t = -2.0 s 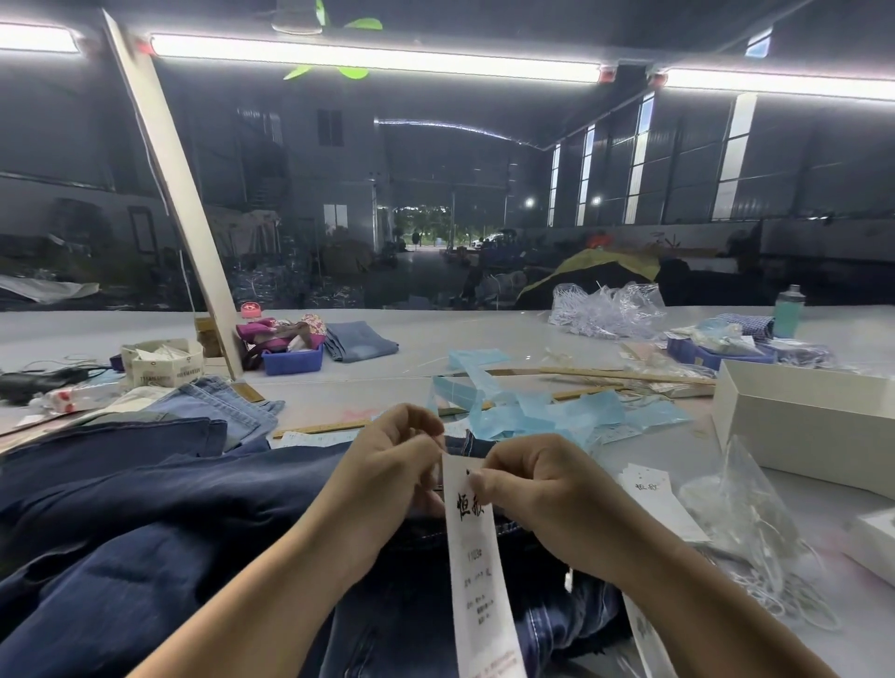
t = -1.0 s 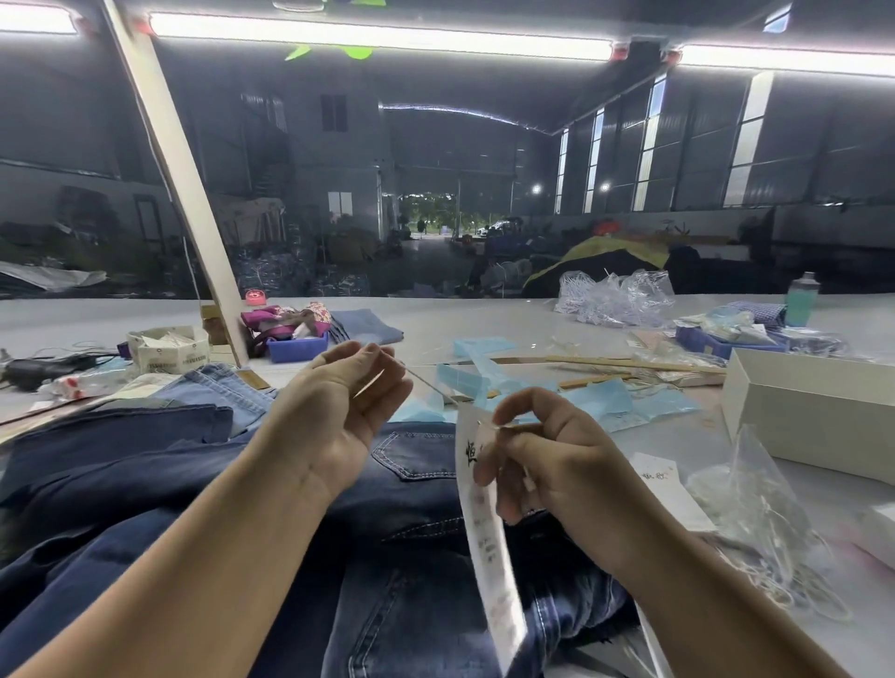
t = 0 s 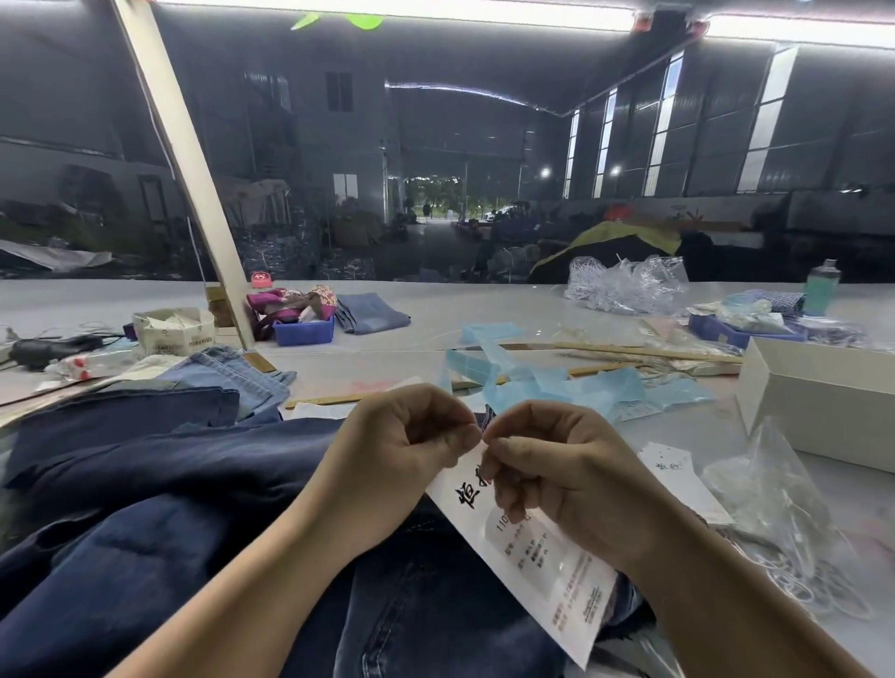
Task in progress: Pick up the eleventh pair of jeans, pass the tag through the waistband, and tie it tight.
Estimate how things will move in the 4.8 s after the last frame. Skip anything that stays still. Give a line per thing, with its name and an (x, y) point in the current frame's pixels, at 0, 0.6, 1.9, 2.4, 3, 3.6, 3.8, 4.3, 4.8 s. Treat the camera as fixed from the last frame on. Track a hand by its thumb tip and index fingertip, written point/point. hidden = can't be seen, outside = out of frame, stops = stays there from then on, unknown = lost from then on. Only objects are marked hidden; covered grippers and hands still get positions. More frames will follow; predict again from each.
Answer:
white paper hang tag: (529, 548) (515, 559) (518, 566) (501, 575) (524, 530) (531, 532) (524, 539) (519, 562) (520, 565)
white tag string: (480, 440) (468, 437) (461, 451) (414, 498) (474, 404) (492, 460) (489, 460) (489, 435) (483, 441)
left hand: (476, 435)/(479, 435) (458, 442)/(469, 434) (465, 452)/(469, 459) (464, 483)/(454, 449) (484, 463)/(473, 468) (509, 481)/(506, 446) (500, 465)/(511, 448) (491, 456)/(492, 419) (490, 448)/(492, 420)
right hand: (490, 456)/(479, 448) (481, 433)/(477, 425) (468, 455)/(455, 452) (446, 468)/(461, 459) (494, 431)/(511, 396) (487, 491)/(498, 433) (498, 487)/(547, 442) (479, 492)/(503, 503) (495, 472)/(505, 498)

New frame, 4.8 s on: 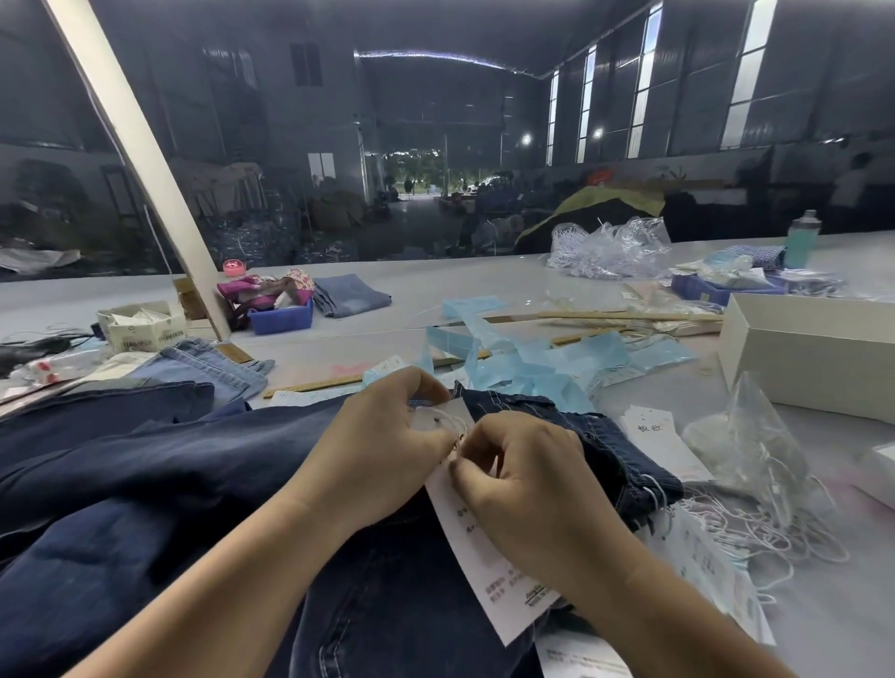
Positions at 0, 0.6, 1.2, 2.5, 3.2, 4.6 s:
white paper hang tag: (484, 542) (506, 555) (497, 589) (623, 601) (621, 599) (753, 597)
white tag string: (442, 418) (480, 446) (575, 454) (611, 472) (596, 485) hidden
left hand: (451, 425)/(453, 395) (488, 424)/(500, 434) (585, 453)/(584, 450) (636, 424)/(623, 433) (598, 446)/(600, 454) (708, 512)/(695, 500)
right hand: (455, 450)/(466, 475) (486, 435)/(485, 462) (581, 454)/(577, 474) (616, 436)/(633, 458) (604, 452)/(600, 468) (734, 508)/(724, 507)

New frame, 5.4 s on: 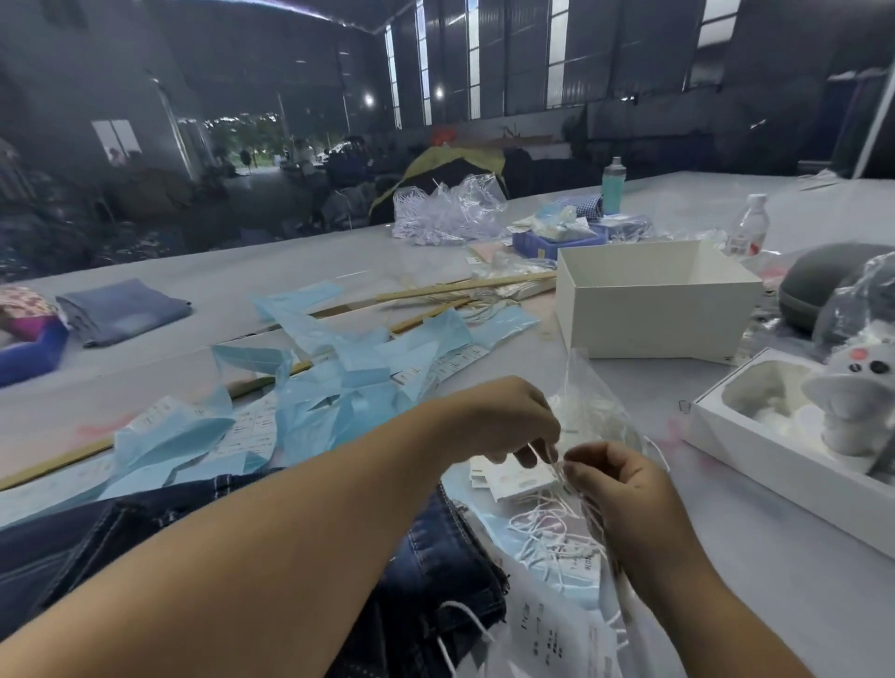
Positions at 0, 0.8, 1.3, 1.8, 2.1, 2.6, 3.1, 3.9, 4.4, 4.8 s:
white paper hang tag: (636, 622) outside outside outside outside outside outside outside outside outside
white tag string: hidden outside outside outside (46, 641) outside outside outside outside outside
white tag string: (557, 472) hidden hidden outside outside outside outside hidden hidden hidden
left hand: (548, 437)/(552, 445) outside outside outside outside outside outside outside outside outside/(46, 503)
right hand: (562, 466)/(558, 463) (63, 555)/outside (18, 549)/outside outside (96, 590)/outside outside (18, 641)/outside (150, 513)/(103, 544) (32, 566)/(49, 480) outside

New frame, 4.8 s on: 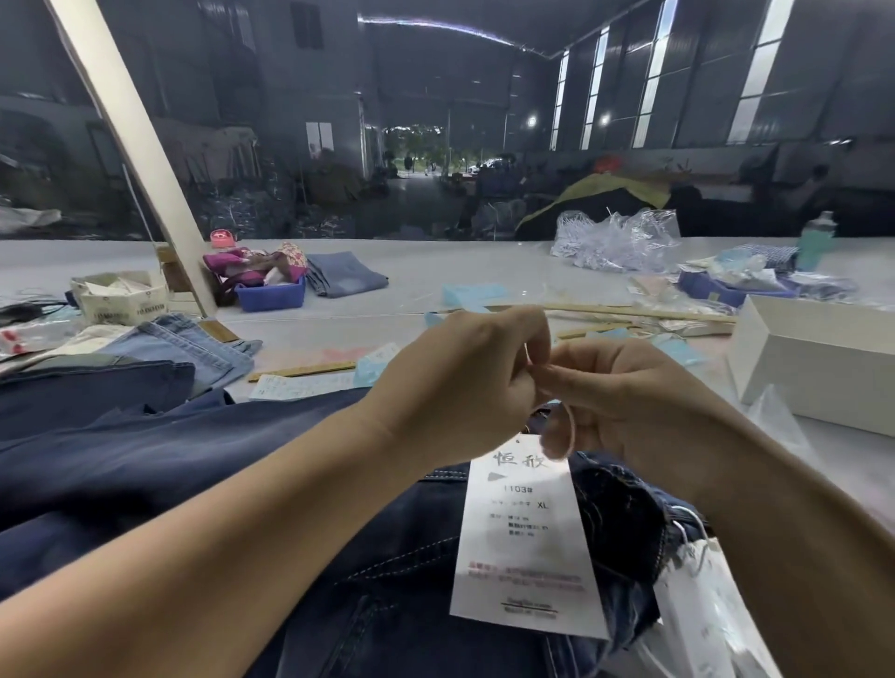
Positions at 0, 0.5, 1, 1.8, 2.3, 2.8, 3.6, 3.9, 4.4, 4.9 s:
white paper hang tag: (526, 531) (504, 541) (545, 547) (596, 578) (712, 609) (705, 637) (668, 676) outside outside outside
white tag string: (566, 426) (636, 463) hidden hidden hidden hidden hidden hidden hidden hidden
white tag string: hidden (527, 431) (552, 412) (612, 459) (657, 494) (638, 523) (619, 512) (613, 508) (631, 499) (676, 558)
left hand: (522, 365)/(544, 357) (545, 461)/(513, 449) (548, 428)/(538, 411) (595, 448)/(608, 445) (659, 417)/(688, 389) (618, 430)/(638, 411) (615, 463)/(581, 474) (601, 497)/(598, 506) (621, 437)/(614, 445) (608, 525)/(596, 482)
right hand: (522, 390)/(511, 401) (580, 384)/(582, 391) (558, 404)/(554, 432) (589, 444)/(591, 475) (673, 419)/(635, 405) (615, 451)/(612, 458) (603, 508)/(630, 549) (616, 519)/(628, 546) (632, 511)/(634, 536) (699, 511)/(681, 527)

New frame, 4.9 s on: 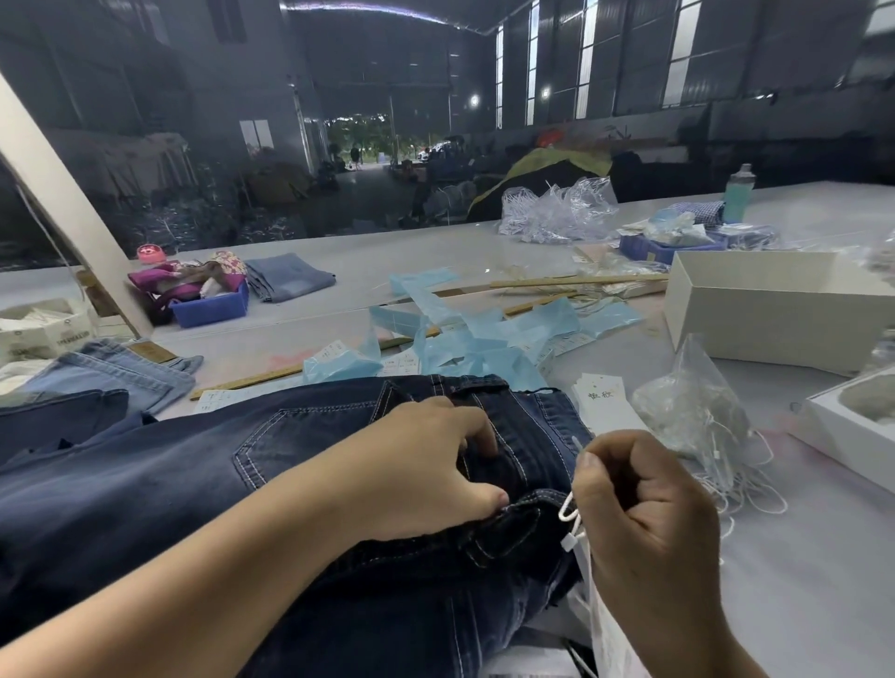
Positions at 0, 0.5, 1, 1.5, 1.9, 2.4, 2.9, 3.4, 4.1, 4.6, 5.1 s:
white paper hang tag: (604, 629) (601, 642) (582, 636) (594, 640) (594, 641) (599, 622) (603, 624) (614, 656) (620, 605) (616, 615) (579, 605)
white tag string: (569, 510) (571, 485) (559, 482) (547, 479) (557, 469) (569, 481) (563, 472) (555, 479) (565, 454) (591, 477) (554, 477)
left hand: (516, 490)/(507, 450) (562, 474)/(552, 471) (514, 428)/(547, 436) (534, 416)/(536, 432) (554, 428)/(546, 440) (559, 430)/(550, 441) (557, 420)/(550, 431) (555, 425)/(552, 440) (559, 396)/(562, 413) (577, 456)/(607, 469) (542, 449)/(565, 454)
right hand: (585, 464)/(574, 481) (576, 494)/(571, 489) (550, 461)/(544, 480) (560, 452)/(538, 445) (565, 503)/(553, 496) (583, 536)/(580, 511) (561, 502)/(552, 501) (537, 526)/(534, 501) (601, 469)/(579, 456) (616, 499)/(603, 470) (556, 524)/(561, 502)

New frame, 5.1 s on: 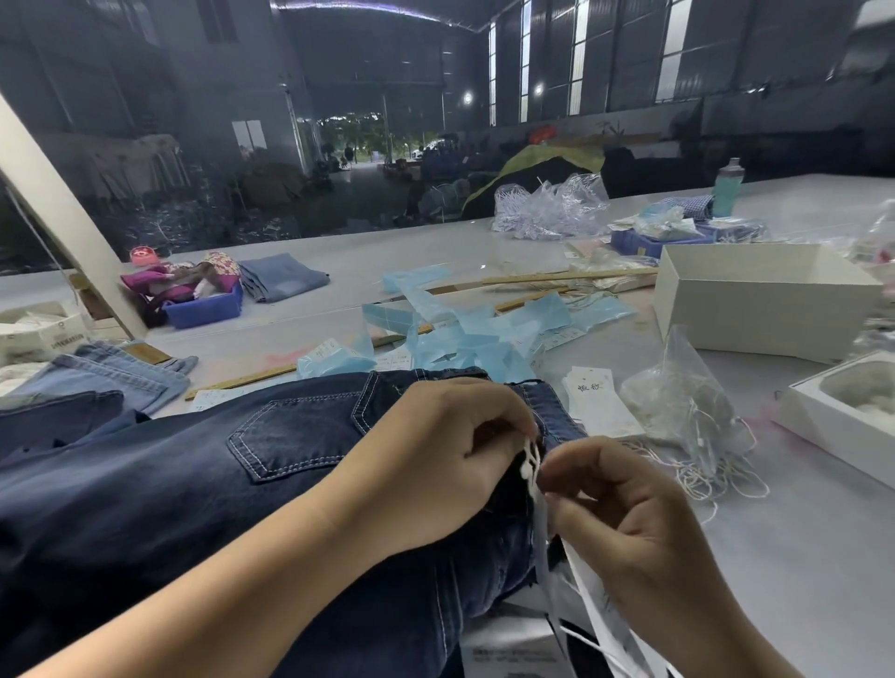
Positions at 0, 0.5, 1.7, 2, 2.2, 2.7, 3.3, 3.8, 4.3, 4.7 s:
white paper hang tag: (554, 580) (525, 599) (645, 576) (587, 529) (574, 530) (553, 537) (561, 553) (560, 541) (563, 552) (558, 553)
white tag string: (531, 461) (522, 456) (540, 448) (545, 434) (524, 412) (522, 413) (522, 429) (516, 431) (528, 450) (530, 429)
left hand: (520, 435)/(541, 438) (512, 416)/(527, 424) (495, 401)/(518, 413) (502, 391)/(541, 398) (506, 395)/(541, 380) (520, 394)/(530, 399) (522, 410)/(536, 419) (523, 413)/(527, 420) (537, 409)/(544, 411) (516, 400)/(545, 384)
right hand: (534, 506)/(538, 484) (518, 504)/(535, 507) (595, 457)/(572, 450) (571, 399)/(566, 396) (556, 402)/(555, 366) (532, 414)/(518, 425) (522, 429)/(508, 465) (493, 420)/(515, 457) (532, 423)/(543, 443) (554, 417)/(548, 437)

